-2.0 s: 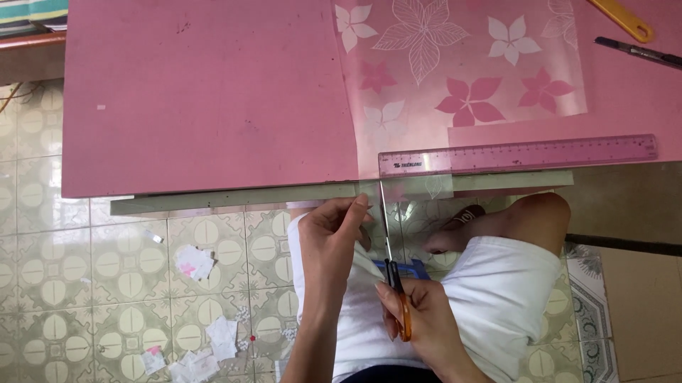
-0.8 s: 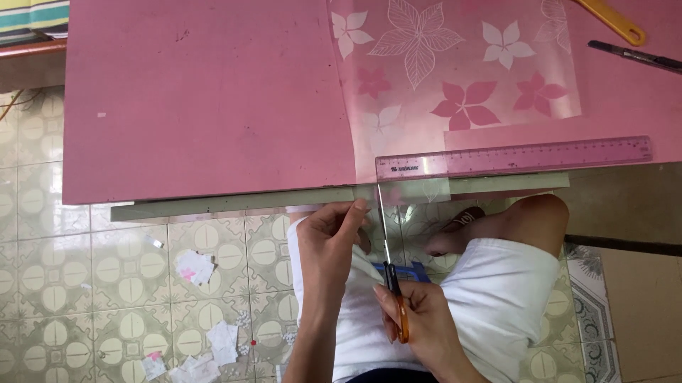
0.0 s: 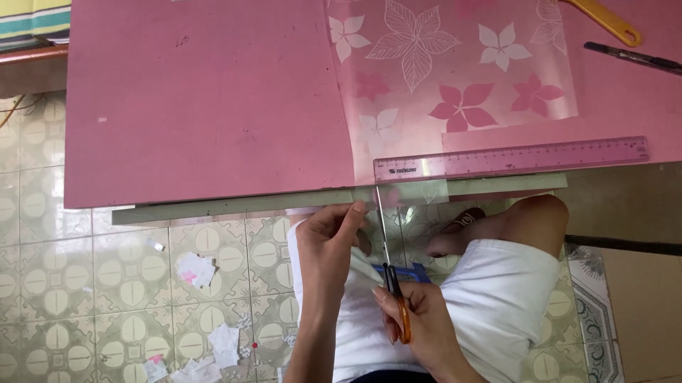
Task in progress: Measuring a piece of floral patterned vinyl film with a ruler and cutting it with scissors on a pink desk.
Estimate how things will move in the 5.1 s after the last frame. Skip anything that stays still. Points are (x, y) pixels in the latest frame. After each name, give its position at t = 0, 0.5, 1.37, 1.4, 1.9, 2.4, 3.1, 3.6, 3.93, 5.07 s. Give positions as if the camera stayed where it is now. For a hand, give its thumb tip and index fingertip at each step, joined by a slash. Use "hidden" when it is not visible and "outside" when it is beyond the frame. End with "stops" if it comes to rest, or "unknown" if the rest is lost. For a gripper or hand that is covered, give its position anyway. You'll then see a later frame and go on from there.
orange and black handled scissors: (388, 269) (388, 269) (388, 268) (389, 268) (389, 268) (388, 266) (388, 265) (388, 264) (394, 265) (521, 123)
clear pink plastic ruler: (511, 160) (511, 160) (511, 160) (511, 160) (511, 160) (511, 160) (511, 160) (511, 160) (511, 160) (512, 127)
left hand: (363, 204)/(370, 216) (363, 203)/(370, 216) (363, 203)/(372, 213) (363, 203)/(372, 213) (364, 204)/(372, 215) (364, 203)/(371, 211) (364, 202)/(373, 213) (363, 201)/(373, 208) (362, 201)/(370, 212) (362, 223)/(371, 234)
right hand: (373, 289)/(397, 326) (373, 288)/(396, 321) (371, 287)/(402, 321) (371, 287)/(402, 321) (373, 287)/(396, 321) (372, 286)/(391, 320) (372, 285)/(391, 319) (374, 286)/(388, 319) (386, 296)/(393, 325) (492, 160)/(524, 173)

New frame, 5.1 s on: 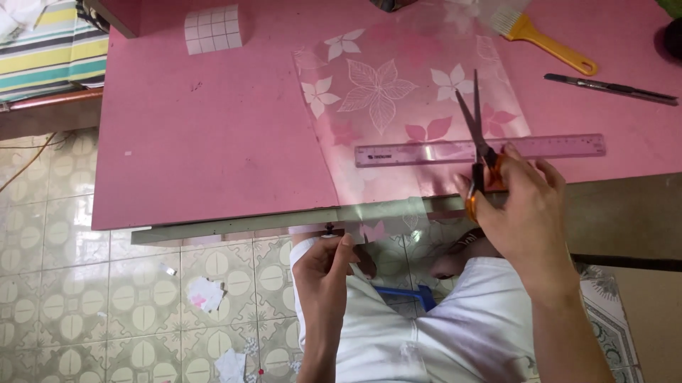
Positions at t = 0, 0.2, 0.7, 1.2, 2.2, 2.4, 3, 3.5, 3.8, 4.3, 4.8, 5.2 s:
orange and black handled scissors: (481, 147) (482, 145) (514, 142) (554, 111) (550, 116) (547, 119) (539, 129) (496, 181) (478, 201) (472, 214) stops
clear pink plastic ruler: (480, 150) (477, 148) (507, 142) (545, 124) (546, 125) (545, 125) (544, 127) (508, 153) (484, 165) (476, 176) stops
left hand: (347, 238)/(356, 248) (359, 238)/(367, 244) (366, 232)/(374, 249) (368, 237)/(375, 242) (367, 239)/(373, 247) (374, 242)/(378, 248) (372, 240)/(376, 243) (370, 241)/(374, 244) (369, 240)/(375, 245) (356, 222)/(366, 246) stops
right hand: (459, 179)/(487, 190) (456, 179)/(479, 183) (480, 172)/(504, 170) (518, 142)/(541, 151) (518, 142)/(542, 155) (516, 143)/(542, 156) (510, 154)/(540, 162) (482, 196)/(517, 158) (469, 211)/(495, 172) (464, 221)/(484, 182) (464, 224)/(489, 182) (466, 226)/(490, 183)

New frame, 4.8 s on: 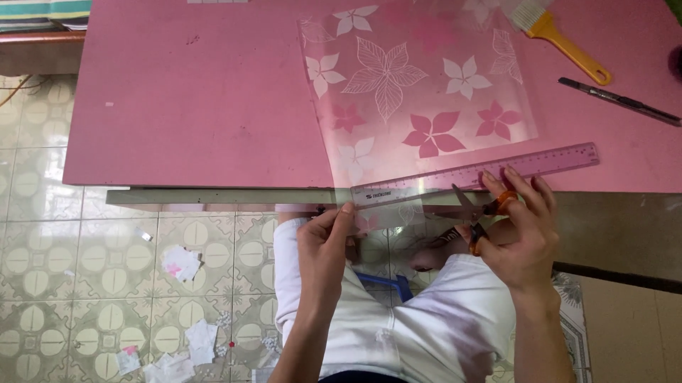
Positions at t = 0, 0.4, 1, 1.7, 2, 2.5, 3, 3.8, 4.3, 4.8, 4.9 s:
orange and black handled scissors: (472, 213) (472, 214) (474, 216) (474, 213) (490, 202) (538, 216) (532, 206) (421, 146) (397, 124) (452, 71) (419, 86)
clear pink plastic ruler: (475, 176) (477, 177) (477, 178) (476, 175) (500, 171) (521, 169) (523, 173) (398, 108) (346, 98) (368, 106) (344, 100)
translucent floral vinyl film: (411, 103) (410, 105) (410, 104) (410, 102) (405, 101) (399, 87) (371, 87) stops
left hand: (349, 205)/(364, 232) (349, 204)/(361, 231) (350, 204)/(360, 229) (354, 206)/(363, 214) (351, 208)/(354, 206) (329, 185)/(304, 162) (248, 157)/(198, 135) (225, 200)/(227, 204) (280, 187)/(311, 197) (272, 181)/(238, 168) (279, 182)/(254, 164)
right hand: (459, 222)/(490, 183) (460, 224)/(491, 183) (461, 224)/(490, 183) (461, 224)/(492, 182) (482, 220)/(515, 177) (512, 204)/(545, 167) (545, 200)/(547, 191) (422, 119)/(412, 103) (381, 110)/(362, 96) (398, 88)/(390, 72) (392, 103)/(374, 81)

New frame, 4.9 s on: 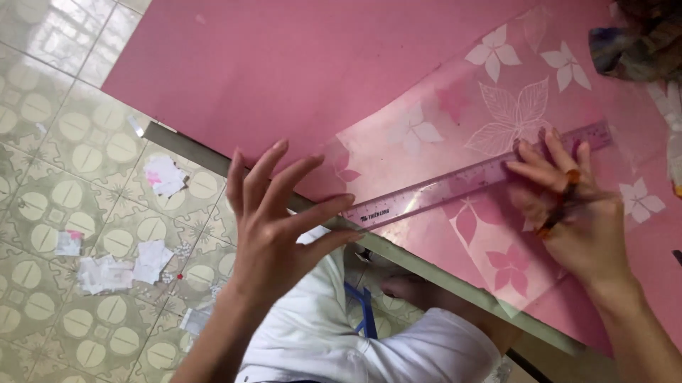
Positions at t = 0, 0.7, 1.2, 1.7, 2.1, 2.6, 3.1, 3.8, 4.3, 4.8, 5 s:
orange and black handled scissors: (565, 202) (513, 133) (488, 100) (492, 95) (498, 101) (507, 107) (506, 101) (501, 99) (503, 101) (503, 105) (506, 107)
clear pink plastic ruler: (482, 177) (479, 141) (471, 120) (473, 116) (470, 116) (469, 116) (466, 117) (474, 112) stops
translucent floral vinyl film: (493, 157) (492, 140) (489, 134) (487, 131) (487, 125) (495, 123) (487, 123) stops
left hand: (363, 229)/(350, 198) (371, 219)/(356, 198) (365, 195)/(361, 180) (372, 193)/(360, 196) (367, 182)/(361, 192) (369, 182)/(364, 191) (366, 184)/(361, 189) (367, 184)/(360, 193) (365, 182)/(360, 195) (367, 185)/(364, 194) (368, 184)/(365, 192)
right hand: (517, 195)/(512, 161) (486, 148)/(491, 91) (475, 115)/(487, 72) (483, 113)/(499, 76) (489, 114)/(500, 80) (498, 120)/(502, 82) (491, 117)/(500, 80) (490, 114)/(500, 79) (498, 118)/(501, 81) stops

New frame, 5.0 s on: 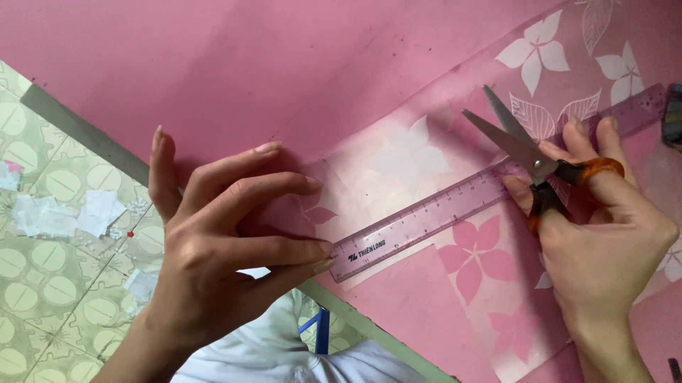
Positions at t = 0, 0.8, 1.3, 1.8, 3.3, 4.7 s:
orange and black handled scissors: (540, 166) (538, 164) (536, 162) (547, 186) outside outside
clear pink plastic ruler: (504, 180) (507, 182) (509, 184) (535, 280) outside outside
translucent floral vinyl film: (508, 177) (510, 177) (509, 178) (541, 238) (490, 354) (507, 358)
left hand: (336, 245)/(331, 258) (338, 246)/(328, 257) (338, 246)/(326, 253) (336, 227)/(334, 177) outside outside
right hand: (520, 178)/(548, 136) (520, 177)/(547, 137) (521, 177)/(549, 136) (520, 215)/(542, 173) (650, 382)/outside outside

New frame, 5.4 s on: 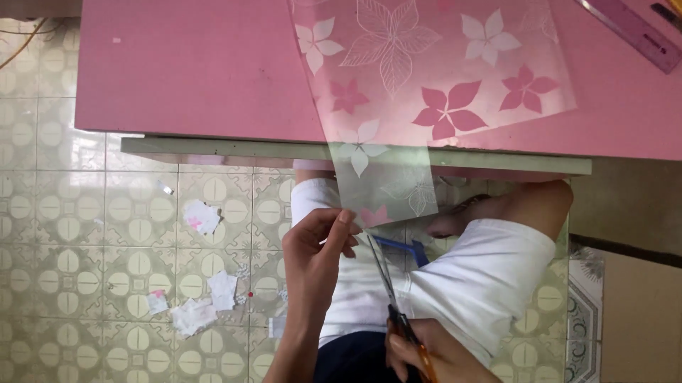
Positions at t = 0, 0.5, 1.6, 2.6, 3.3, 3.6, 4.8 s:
orange and black handled scissors: (393, 305) (389, 282) (387, 265) (387, 268) stops
translucent floral vinyl film: (423, 74) (420, 76) (422, 89) stops
left hand: (349, 212)/(357, 220) (353, 219)/(357, 236) (362, 238)/(363, 254) (360, 236)/(361, 254) (354, 210)/(358, 223) stops
right hand: (387, 337)/(397, 369) (384, 309)/(396, 349) (376, 289)/(395, 336) (374, 290)/(404, 324) (375, 292)/(407, 328) stops

